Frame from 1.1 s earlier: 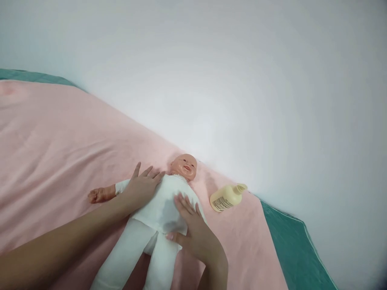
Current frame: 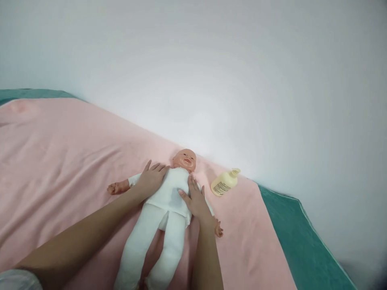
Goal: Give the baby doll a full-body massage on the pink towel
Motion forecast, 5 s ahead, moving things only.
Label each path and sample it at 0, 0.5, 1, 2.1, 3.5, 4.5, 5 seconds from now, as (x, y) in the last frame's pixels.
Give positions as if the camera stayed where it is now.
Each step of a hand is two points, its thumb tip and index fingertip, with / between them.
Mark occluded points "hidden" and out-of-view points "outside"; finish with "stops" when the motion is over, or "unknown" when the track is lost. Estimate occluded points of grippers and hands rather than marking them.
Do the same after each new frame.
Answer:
left hand: (163, 173)/(170, 167) (127, 200)/(128, 193) unknown

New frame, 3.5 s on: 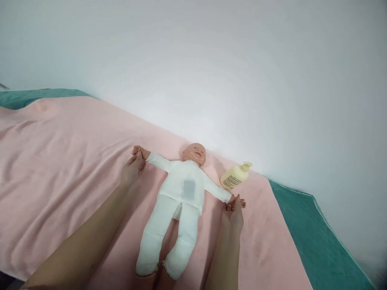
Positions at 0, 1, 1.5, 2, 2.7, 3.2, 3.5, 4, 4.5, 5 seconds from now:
right hand: (237, 195)/(236, 194) (194, 193)/(192, 187) (238, 195)/(237, 192) (234, 197)/(236, 194) (197, 193)/(199, 183) (195, 194)/(191, 186) (220, 189)/(232, 182) (236, 197)/(233, 195) (221, 189)/(230, 183) (195, 194)/(193, 184)

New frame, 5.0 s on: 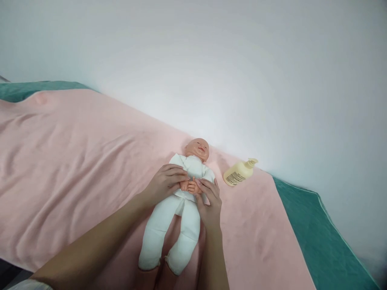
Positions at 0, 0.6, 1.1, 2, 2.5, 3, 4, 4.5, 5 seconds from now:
left hand: (182, 180)/(189, 179) (143, 148)/(147, 148) (141, 148)/(144, 148) (182, 182)/(188, 182) (147, 149)/(146, 148) (149, 148)/(149, 146) (181, 181)/(189, 182) (142, 150)/(145, 151) unknown
right hand: (198, 190)/(196, 180) (240, 192)/(243, 186) (240, 193)/(239, 190) (196, 190)/(194, 183) (239, 191)/(242, 188) (240, 193)/(243, 190) (199, 191)/(195, 183) (243, 191)/(246, 189) (236, 192)/(240, 192)

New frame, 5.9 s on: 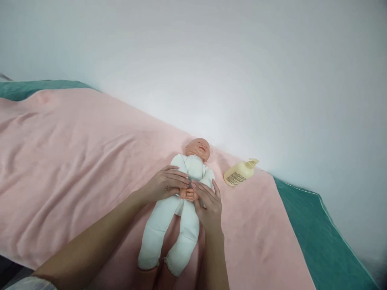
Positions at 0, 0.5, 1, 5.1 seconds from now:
left hand: (182, 185)/(188, 188) (160, 154)/(159, 147) (142, 148)/(146, 150) (146, 188)/(148, 178)
right hand: (198, 192)/(191, 184) (230, 187)/(239, 182) (238, 194)/(241, 191) unknown

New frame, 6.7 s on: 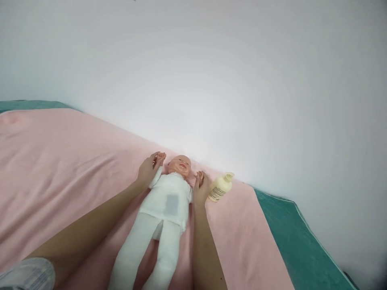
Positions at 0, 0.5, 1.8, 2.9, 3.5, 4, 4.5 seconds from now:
left hand: (161, 159)/(160, 154) (139, 187)/(131, 173) (158, 153)/(155, 146) (150, 165)/(146, 156) (119, 216)/(117, 199) (133, 177)/(130, 164) (159, 155)/(159, 153)
right hand: (197, 174)/(199, 171) (200, 207)/(209, 197) (205, 178)/(206, 173) (199, 189)/(207, 181) (185, 238)/(191, 221) (205, 209)/(210, 199) (202, 174)/(202, 171)

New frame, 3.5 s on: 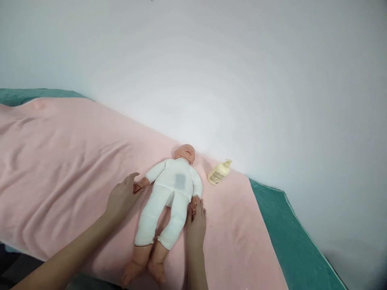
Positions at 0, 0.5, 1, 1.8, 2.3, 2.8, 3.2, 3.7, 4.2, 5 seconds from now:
left hand: (141, 186)/(137, 175) (151, 158)/(148, 147) (169, 143)/(168, 141) (165, 143)/(164, 140) (142, 152)/(139, 148) unknown
right hand: (191, 207)/(195, 196) (208, 186)/(211, 180) (206, 161)/(205, 159) (204, 165)/(207, 161) (216, 185)/(224, 184) (220, 192)/(223, 192) (220, 191)/(216, 193) (222, 193)/(222, 191) (218, 190)/(219, 193) (219, 189)/(218, 192)

